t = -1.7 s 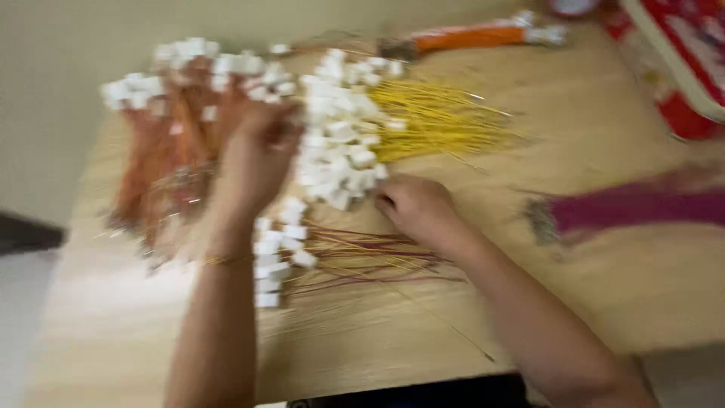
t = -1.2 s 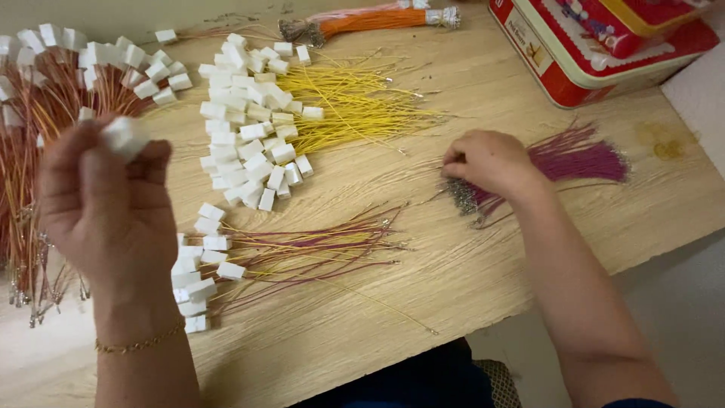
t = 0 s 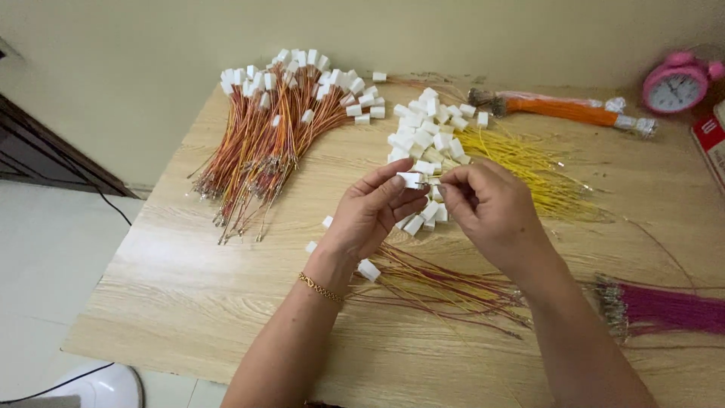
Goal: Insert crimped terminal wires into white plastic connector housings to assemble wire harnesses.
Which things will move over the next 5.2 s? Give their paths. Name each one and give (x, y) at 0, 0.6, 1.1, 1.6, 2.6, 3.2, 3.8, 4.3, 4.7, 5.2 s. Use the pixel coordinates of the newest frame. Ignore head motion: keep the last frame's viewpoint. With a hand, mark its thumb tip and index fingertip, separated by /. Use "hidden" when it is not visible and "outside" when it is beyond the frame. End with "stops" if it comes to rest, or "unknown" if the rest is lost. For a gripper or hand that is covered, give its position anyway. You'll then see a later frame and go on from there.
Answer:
white connector housing with yellow wire: (412, 180) (412, 182) (417, 188) (422, 195) (420, 201) (404, 200) (363, 225) (342, 211) (338, 225) (375, 226)
purple crimped wire: (634, 223) (630, 220) (633, 220) (627, 220) hidden (618, 209) (575, 203) (550, 198) (437, 265) (454, 270)
left hand: (397, 182)/(406, 161) (398, 181)/(408, 163) (404, 186)/(416, 170) (411, 194)/(420, 177) (407, 200)/(415, 184) (392, 200)/(399, 180) (362, 230)/(364, 212) (342, 216)/(342, 200) (336, 223)/(339, 209) (407, 228)/(407, 212)
right hand: (442, 189)/(443, 184) (450, 183)/(454, 185) (449, 188)/(452, 194) (445, 197)/(450, 197) (437, 201)/(448, 207) (448, 208)/(442, 203) (459, 202)/(453, 201) (456, 206)/(452, 200) (502, 175)/(500, 164) (499, 246)/(499, 248)

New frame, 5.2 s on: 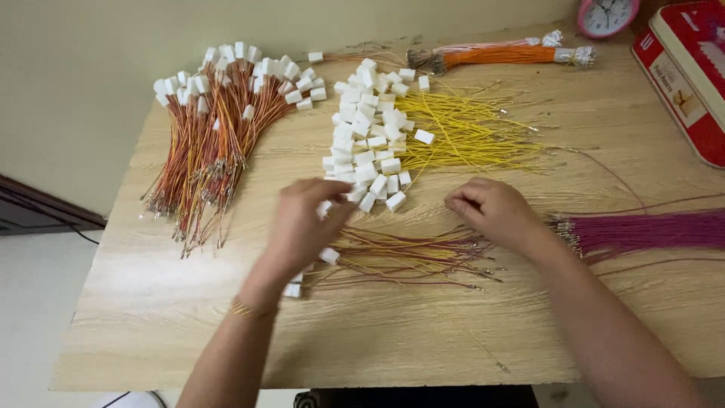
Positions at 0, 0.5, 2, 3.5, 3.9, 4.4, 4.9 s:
white connector housing with yellow wire: hidden hidden (358, 146) (369, 166) (374, 168) (380, 173) (379, 174)
purple crimped wire: hidden hidden (578, 144) (390, 159) (389, 163) (389, 169) (388, 170)
left hand: (357, 204)/(354, 189) (396, 184)/(389, 183) (352, 150)/(352, 135) (351, 160)/(370, 151) (354, 161)/(374, 155) (362, 165)/(379, 158) (363, 166)/(378, 160)
right hand: (451, 207)/(454, 209) (451, 211)/(450, 206) (586, 172)/(593, 175) (398, 157)/(404, 161) (398, 159)/(408, 166) (395, 161)/(402, 168) (394, 164)/(399, 171)

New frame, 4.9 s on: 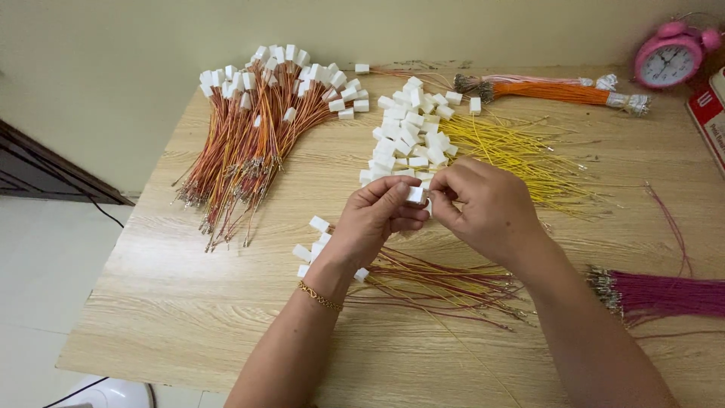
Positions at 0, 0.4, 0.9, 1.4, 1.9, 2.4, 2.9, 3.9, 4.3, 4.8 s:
white connector housing with yellow wire: (415, 195) (414, 193) (413, 193) (420, 195) (322, 209) hidden hidden hidden hidden hidden
purple crimped wire: (428, 194) (426, 192) (424, 192) (421, 227) (419, 259) hidden hidden hidden hidden hidden
left hand: (401, 185)/(415, 180) (399, 183)/(413, 180) (401, 184)/(413, 179) (407, 187)/(418, 181) (316, 206)/(325, 197) (408, 160)/(412, 150) (445, 149)/(455, 135) (409, 198)/(409, 180) (405, 196)/(412, 179) (408, 202)/(410, 179)
right hand: (435, 188)/(440, 196) (430, 192)/(438, 198) (430, 194)/(436, 197) (432, 193)/(438, 196) (463, 228)/(461, 233) (471, 239)/(472, 237) (474, 238)/(474, 237) (707, 228)/(708, 223) (675, 319)/(665, 313) (646, 309)/(649, 305)

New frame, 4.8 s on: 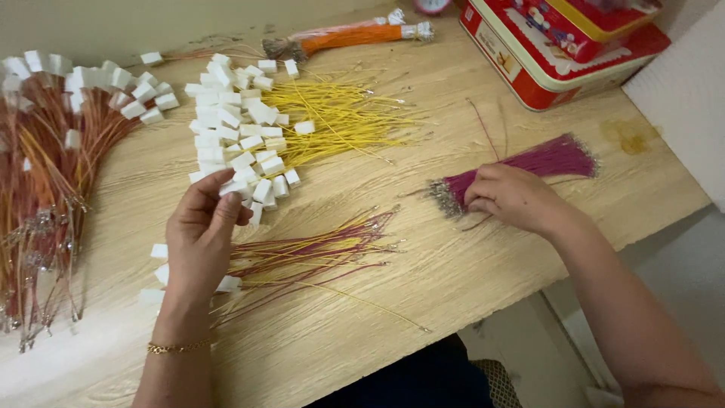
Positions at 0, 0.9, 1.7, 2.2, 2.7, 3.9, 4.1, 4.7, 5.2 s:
white connector housing with yellow wire: (233, 189) (224, 186) (234, 194) (250, 199) (248, 200) (234, 199) (233, 196) (245, 201) (249, 203)
purple crimped wire: (473, 224) (245, 179) (251, 188) (259, 193) (257, 195) (248, 191) (247, 191) (253, 197) (255, 199)
left hand: (230, 196)/(224, 170) (207, 194)/(213, 176) (214, 197)/(224, 176) (234, 202)/(239, 183) (228, 197)/(240, 182) (213, 196)/(231, 183) (208, 196)/(227, 182) (218, 198)/(237, 183) (230, 201)/(244, 189)
right hand: (470, 207)/(472, 203) (256, 182)/(258, 178) (260, 181)/(269, 183) (262, 188)/(276, 189) (262, 189)/(278, 192) (261, 188)/(272, 190) (260, 188)/(270, 192) (261, 187)/(272, 195) (262, 191)/(275, 195)

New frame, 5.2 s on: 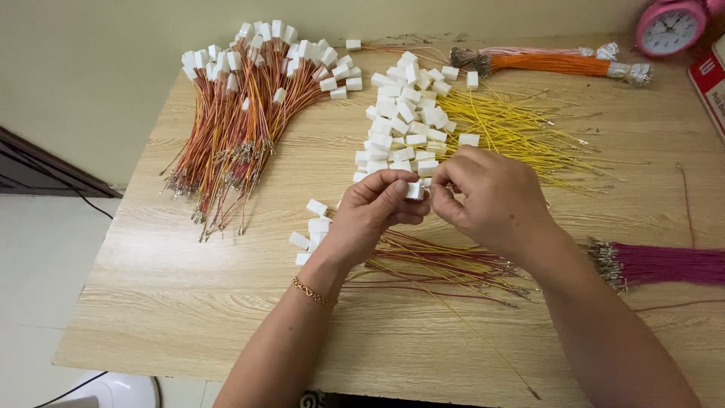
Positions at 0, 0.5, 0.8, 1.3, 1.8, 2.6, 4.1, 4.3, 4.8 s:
white connector housing with yellow wire: (472, 79) (472, 79) (472, 79) (472, 79) (472, 79) (472, 79) (472, 79) (462, 78) (427, 75)
left hand: (400, 183)/(413, 177) (397, 178)/(408, 170) (400, 181)/(410, 173) (393, 176)/(404, 169) (401, 180)/(410, 173) (397, 184)/(407, 175) (426, 93)/(446, 95) (461, 70)/(472, 64) (452, 45)/(461, 32)
right hand: (437, 184)/(448, 191) (435, 185)/(443, 193) (434, 185)/(443, 194) (430, 188)/(439, 194) (428, 184)/(437, 191) (425, 191)/(433, 194) (555, 181)/(552, 177) (568, 172)/(568, 167) (685, 149)/(690, 145)

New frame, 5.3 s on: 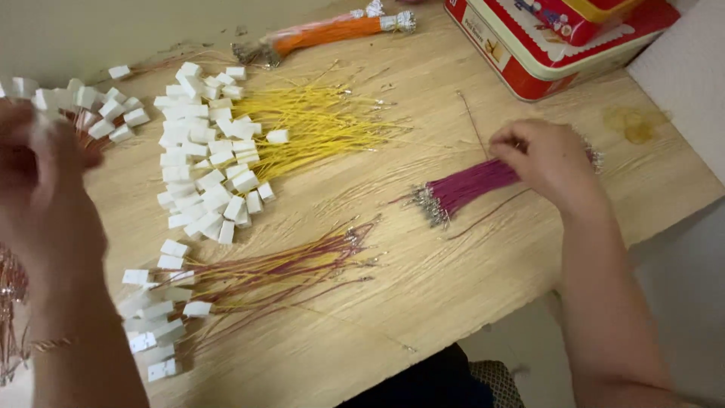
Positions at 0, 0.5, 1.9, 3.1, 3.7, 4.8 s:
white connector housing with yellow wire: (43, 122) (164, 219) (167, 242) (191, 263) (182, 263) (174, 267)
purple crimped wire: (504, 204) (460, 232) (259, 203) (267, 223) (250, 226) (243, 229)
left hand: (70, 126)/(47, 110) (191, 224)/(172, 198) (162, 237)/(190, 212) (176, 237)/(223, 236) (172, 238)/(207, 235) (158, 241)/(190, 238)
right hand: (495, 155)/(495, 146) (462, 243)/(465, 240) (218, 236)/(215, 232) (230, 239)/(231, 239) (212, 246)/(222, 249) (206, 251)/(212, 239)

